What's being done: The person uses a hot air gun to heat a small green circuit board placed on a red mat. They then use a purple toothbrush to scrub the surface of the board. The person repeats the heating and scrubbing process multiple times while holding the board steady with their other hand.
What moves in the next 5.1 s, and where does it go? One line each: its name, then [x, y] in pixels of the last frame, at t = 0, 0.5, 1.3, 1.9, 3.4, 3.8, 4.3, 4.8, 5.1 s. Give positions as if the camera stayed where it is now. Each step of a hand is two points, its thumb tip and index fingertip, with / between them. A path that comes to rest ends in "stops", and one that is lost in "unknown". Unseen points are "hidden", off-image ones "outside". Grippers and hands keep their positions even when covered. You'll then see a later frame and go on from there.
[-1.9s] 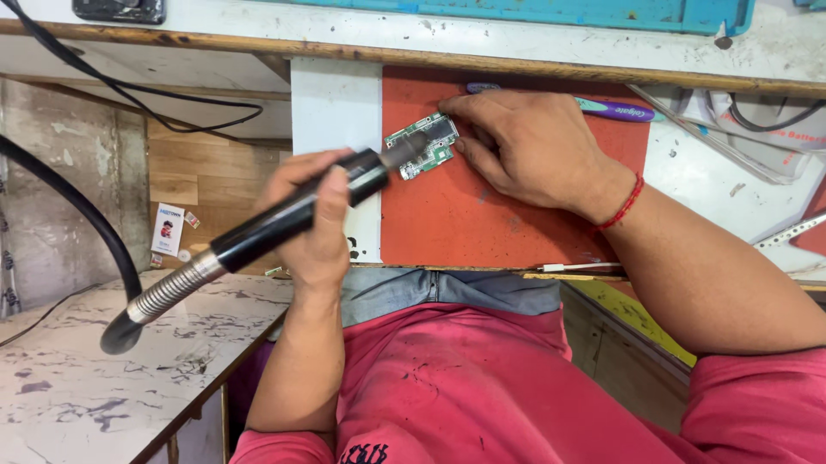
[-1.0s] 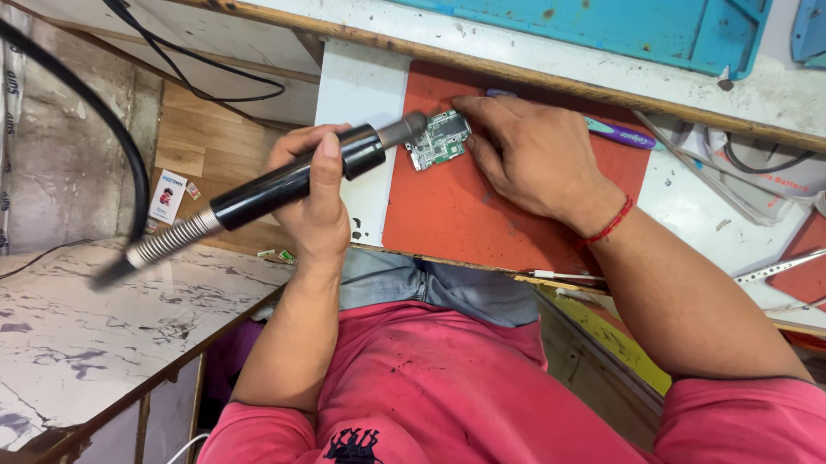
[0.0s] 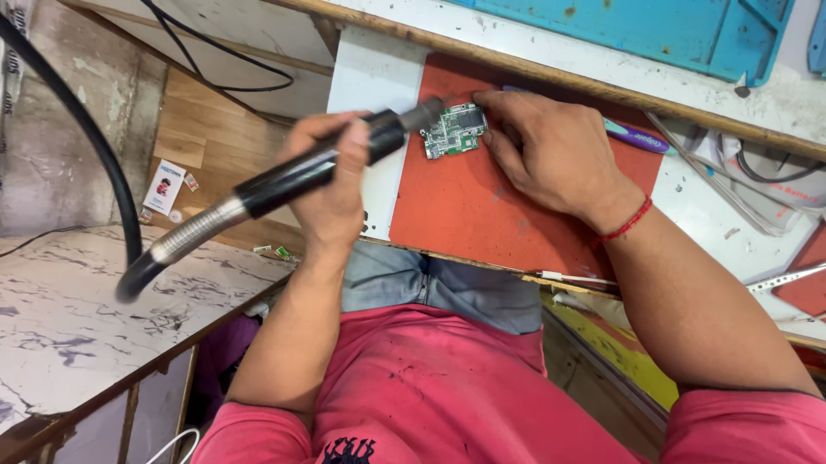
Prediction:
right hand: [488, 130]/[478, 92] [486, 134]/[477, 94] [487, 135]/[476, 96] [487, 141]/[478, 102] [486, 137]/[479, 99] [490, 131]/[484, 93] [485, 141]/[476, 105] stops

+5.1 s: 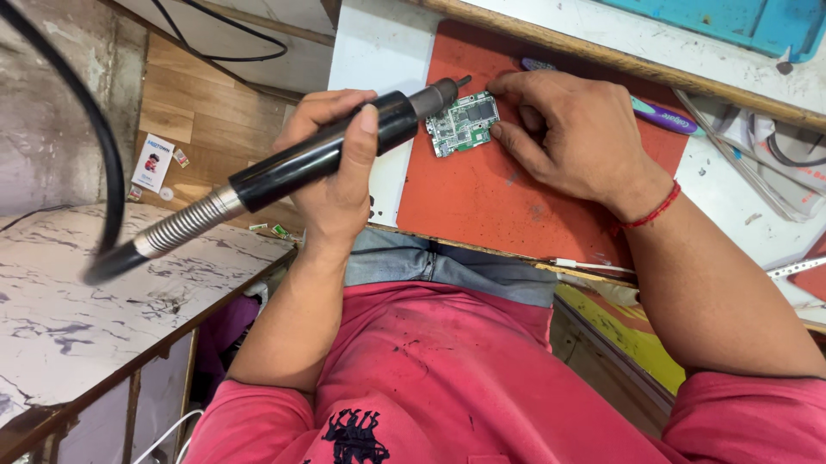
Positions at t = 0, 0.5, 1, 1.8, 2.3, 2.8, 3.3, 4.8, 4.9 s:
black hot air gun: [303, 165] [288, 159] [302, 163] [299, 163] [300, 163] [315, 158] [324, 164] [319, 157] [331, 159]
left hand: [380, 124]/[370, 108] [356, 118]/[350, 107] [372, 120]/[366, 111] [363, 121]/[357, 111] [364, 123]/[358, 115] [386, 127]/[376, 111] [393, 128]/[382, 112] [389, 123]/[377, 108] [397, 124]/[387, 108]

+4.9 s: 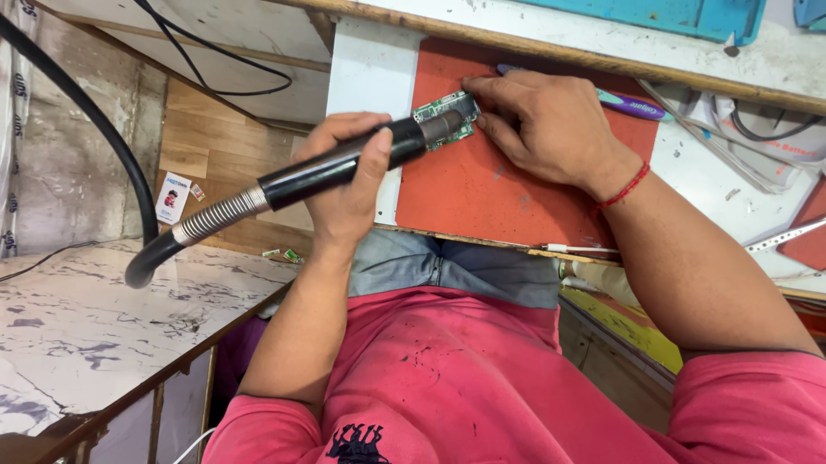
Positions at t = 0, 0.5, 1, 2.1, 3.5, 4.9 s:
black hot air gun: [324, 170] [311, 180] [311, 180] [314, 185] [315, 183] [313, 178]

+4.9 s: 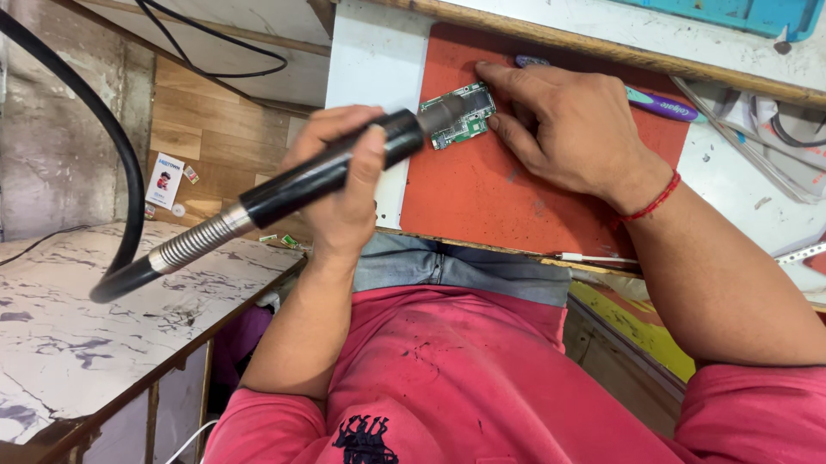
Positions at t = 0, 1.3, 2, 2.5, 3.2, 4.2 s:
black hot air gun: [312, 179] [319, 177] [316, 177] [309, 179] [304, 177] [295, 175]
left hand: [374, 133]/[364, 117] [383, 141]/[369, 122] [378, 139]/[365, 123] [367, 132]/[360, 119] [357, 131]/[353, 119] [358, 134]/[352, 120]

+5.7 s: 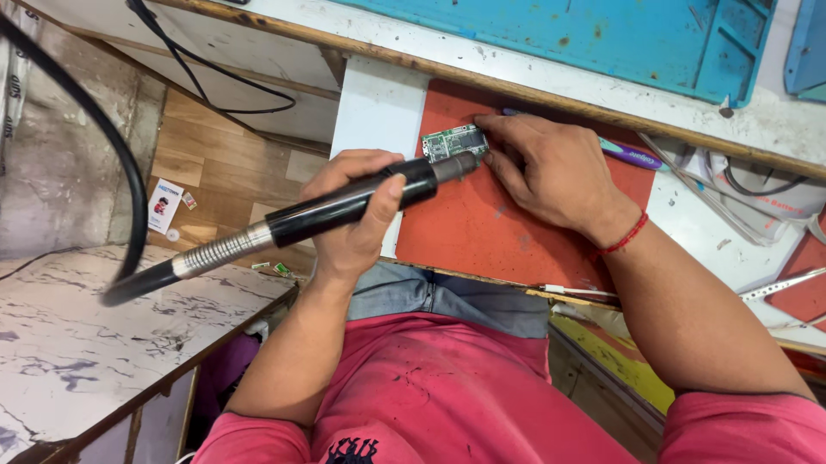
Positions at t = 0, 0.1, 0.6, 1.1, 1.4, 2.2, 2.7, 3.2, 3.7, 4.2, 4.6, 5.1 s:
black hot air gun: [334, 208] [316, 192] [330, 201] [332, 206] [330, 205] [335, 200] [346, 206] [333, 203] stops
right hand: [489, 156]/[479, 120] [489, 155]/[481, 121] [491, 155]/[483, 118] [491, 154]/[484, 118] [496, 151]/[488, 115] [501, 149]/[492, 116] [501, 148]/[491, 116] [502, 145]/[496, 116] [503, 152]/[491, 119] [499, 152]/[488, 119] [499, 149]/[489, 119] [499, 143]/[491, 112]

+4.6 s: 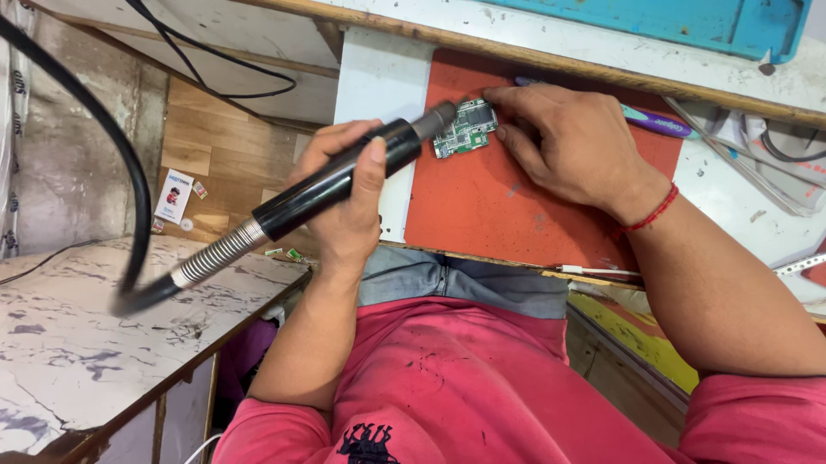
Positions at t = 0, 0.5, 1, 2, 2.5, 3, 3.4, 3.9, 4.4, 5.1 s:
left hand: [387, 151]/[372, 134] [388, 151]/[373, 133] [400, 158]/[385, 138] [388, 152]/[378, 136] [389, 151]/[379, 134] [365, 142]/[356, 131] [390, 155]/[380, 140] [390, 148]/[374, 131] [394, 154]/[379, 134] [400, 156]/[384, 136]

